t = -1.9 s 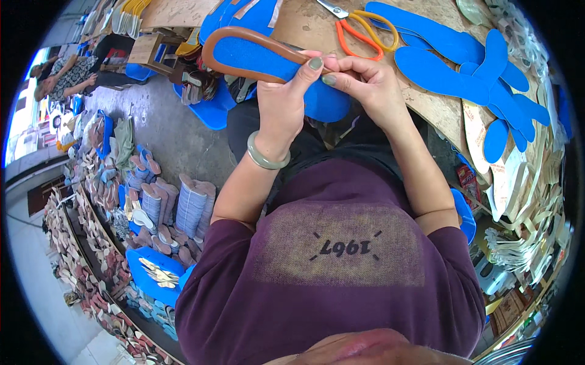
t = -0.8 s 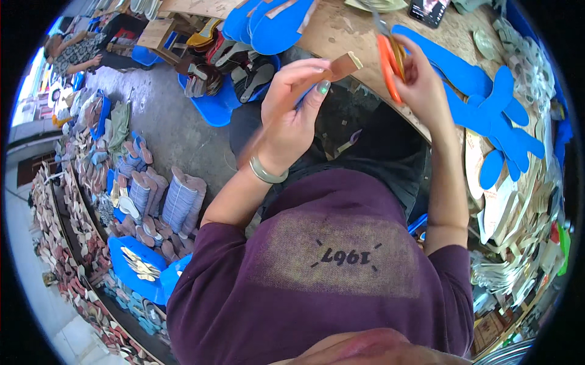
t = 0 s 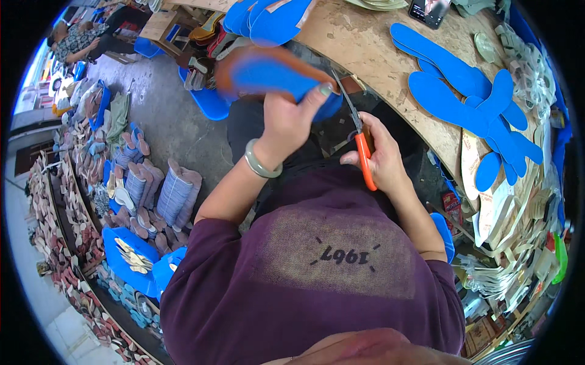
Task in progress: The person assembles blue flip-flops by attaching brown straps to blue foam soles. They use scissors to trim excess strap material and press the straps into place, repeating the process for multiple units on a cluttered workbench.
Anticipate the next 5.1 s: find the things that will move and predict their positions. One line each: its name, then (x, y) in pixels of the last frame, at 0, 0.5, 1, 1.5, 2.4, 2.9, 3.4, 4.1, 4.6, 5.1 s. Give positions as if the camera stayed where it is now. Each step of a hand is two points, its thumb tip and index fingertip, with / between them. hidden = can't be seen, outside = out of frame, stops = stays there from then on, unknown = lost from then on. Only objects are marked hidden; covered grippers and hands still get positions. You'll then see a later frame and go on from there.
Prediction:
blue insole with brown edging: (279, 80) (284, 72) (282, 87) (308, 138) (273, 70) (275, 71) (265, 71) (283, 63) (311, 57) (340, 64)
orange and yellow scissors: (361, 141) (374, 65) (351, 123) (341, 128) (366, 56) (368, 120) (380, 141) (366, 41) stops
left hand: (330, 90)/(327, 82) (305, 69)/(320, 65) (305, 71)/(294, 63) (325, 85)/(310, 74) (295, 64)/(302, 54) (284, 67)/(289, 59) (301, 83)/(301, 75) (309, 63)/(318, 58) (336, 59)/(346, 52) (332, 67)/(358, 75)
right hand: (338, 163)/(357, 116) (370, 77)/(384, 53) (335, 166)/(346, 102) (317, 154)/(342, 99) (365, 70)/(376, 44) (375, 166)/(353, 100) (387, 187)/(364, 131) (367, 46)/(375, 34) (349, 68)/(339, 69) (360, 88)/(345, 92)

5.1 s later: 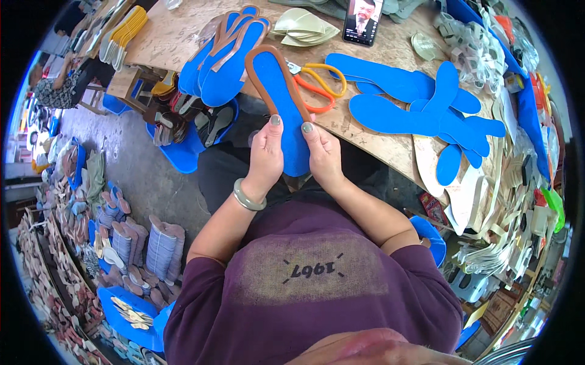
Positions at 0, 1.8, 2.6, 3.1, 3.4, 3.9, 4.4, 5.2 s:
blue insole with brown edging: (283, 108) (245, 64) stops
blue foam insole: (442, 92) (442, 92) (442, 92) (442, 92) (442, 92) (442, 92) (442, 92) (471, 118)
left hand: (274, 116)/(300, 115) (300, 86)/(305, 65) (333, 205)/(334, 210) (337, 263)/(337, 263) (339, 263)/(341, 261) (359, 221)/(363, 222) (315, 154)/(321, 153) (330, 137)/(335, 135)
right hand: (303, 128)/(292, 134) (375, 188)/(371, 183) (322, 295)/(312, 290) (312, 292)/(302, 283) (315, 292)/(304, 282) (397, 264)/(387, 257) (378, 129)/(380, 118) (383, 123)/(391, 100)

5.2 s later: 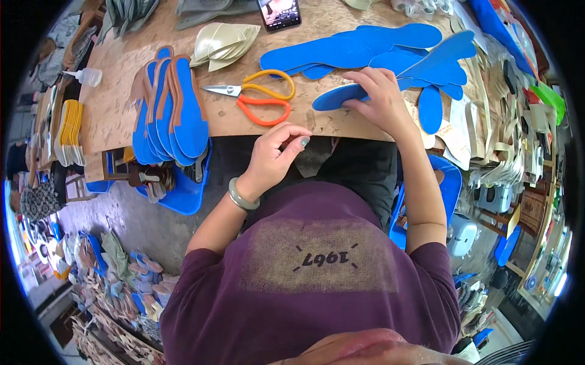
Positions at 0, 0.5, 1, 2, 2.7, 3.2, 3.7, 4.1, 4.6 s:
blue foam insole: (439, 57) (394, 46) stops
long brown strip with cream backing: hidden hidden hidden (435, 125) (395, 192) (362, 179) (385, 198) (392, 227) (452, 173)
left hand: (303, 141)/(306, 136) (318, 144)/(323, 137) (324, 128)/(327, 121) (409, 133)/(420, 137) (365, 218)/(361, 214) (272, 207)/(272, 203) (210, 189)/(220, 175) (177, 180)/(178, 174) (401, 211)/(417, 182)
right hand: (350, 101)/(348, 75) (357, 99)/(360, 74) (486, 98)/(489, 94) (376, 184)/(373, 168) (509, 119)/(504, 113) (477, 122)/(478, 116) (520, 198)/(523, 191) (513, 253)/(516, 244) (466, 172)/(461, 161)

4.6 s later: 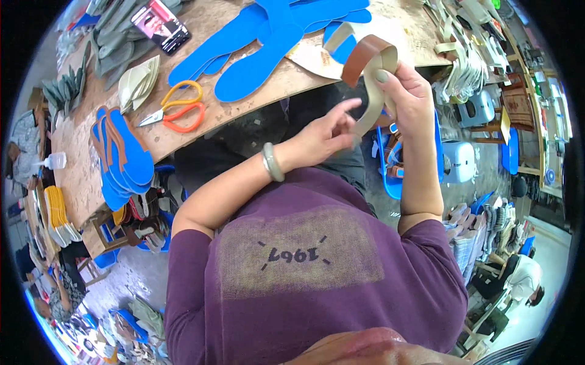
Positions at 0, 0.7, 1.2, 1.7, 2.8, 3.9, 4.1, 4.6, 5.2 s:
orange and yellow scissors: (174, 110) (174, 110) (174, 110) (174, 110) (174, 110) (171, 117) (180, 105) (252, 142) (217, 136)
long brown strip with cream backing: (375, 78) (403, 41) (221, 168) (200, 117) (210, 119) (171, 144) (172, 138) (209, 126) (221, 152)
left hand: (352, 148)/(356, 112) (392, 151)/(405, 120) (118, 130)/(129, 110) (177, 123)/(195, 104) (207, 132)/(212, 126) (166, 149)/(172, 144) (171, 142)/(179, 138) (207, 135)/(215, 135) (219, 154)/(225, 154)
right hand: (388, 67)/(379, 61) (418, 41)/(408, 15) (252, 153)/(231, 154) (211, 129)/(188, 125) (217, 109)/(208, 99) (191, 120)/(173, 103) (201, 115)/(186, 87) (278, 173)/(264, 134) (240, 156)/(234, 125)

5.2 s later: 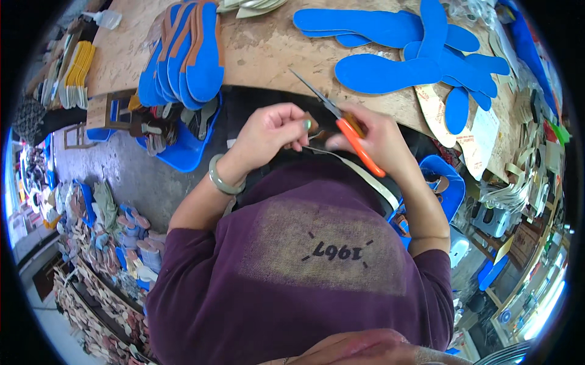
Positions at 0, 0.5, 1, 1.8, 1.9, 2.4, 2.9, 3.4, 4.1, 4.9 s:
orange and yellow scissors: (346, 127) (301, 52) stops
blue foam insole: (387, 74) (387, 74) (426, 77) (365, 183) (395, 189) (442, 61) stops
blue foam insole: (433, 29) (433, 29) (390, 27) (319, 36) (327, 34) (290, 75) (331, 96) (324, 70) (320, 67) (320, 94)
long brown strip with cream backing: (309, 125) (318, 134) (344, 117) (390, 82) (387, 80) (375, 97) (373, 99) (371, 83) (366, 84) (340, 135)
left hand: (307, 126)/(310, 130) (313, 136)/(323, 116) (335, 116)/(349, 104) (376, 73)/(395, 76) (370, 71)/(389, 71) (354, 123)/(375, 97) (344, 127)/(354, 110) (320, 53)/(334, 45) (318, 61)/(329, 44) (344, 104)/(353, 83)
right hand: (328, 145)/(337, 109) (369, 73)/(362, 42) (424, 81)/(419, 68) (377, 204)/(344, 158) (412, 202)/(373, 152) (400, 87)/(394, 76) (370, 92)/(362, 86) (377, 69)/(373, 61) (369, 69)/(365, 62) (346, 110)/(346, 99)

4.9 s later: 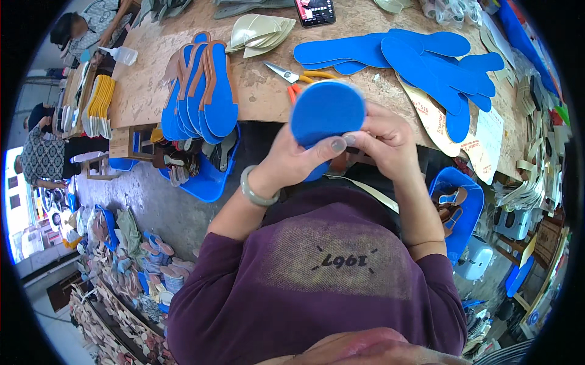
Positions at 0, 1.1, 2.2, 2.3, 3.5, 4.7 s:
blue foam insole: (324, 123) (245, 120) (240, 114) (239, 114) (313, 123) (305, 122)
long brown strip with cream backing: (340, 160) (295, 121) (290, 119) (290, 120) (373, 76) (304, 91)
left hand: (338, 131)/(346, 111) (239, 115)/(271, 82) (264, 103)/(283, 95) (263, 104)/(282, 96) (353, 106)/(358, 94) (282, 79)/(306, 80)
right hand: (342, 136)/(341, 126) (318, 140)/(312, 132) (323, 136)/(319, 128) (322, 137)/(317, 129) (390, 61)/(387, 43) (320, 118)/(317, 109)

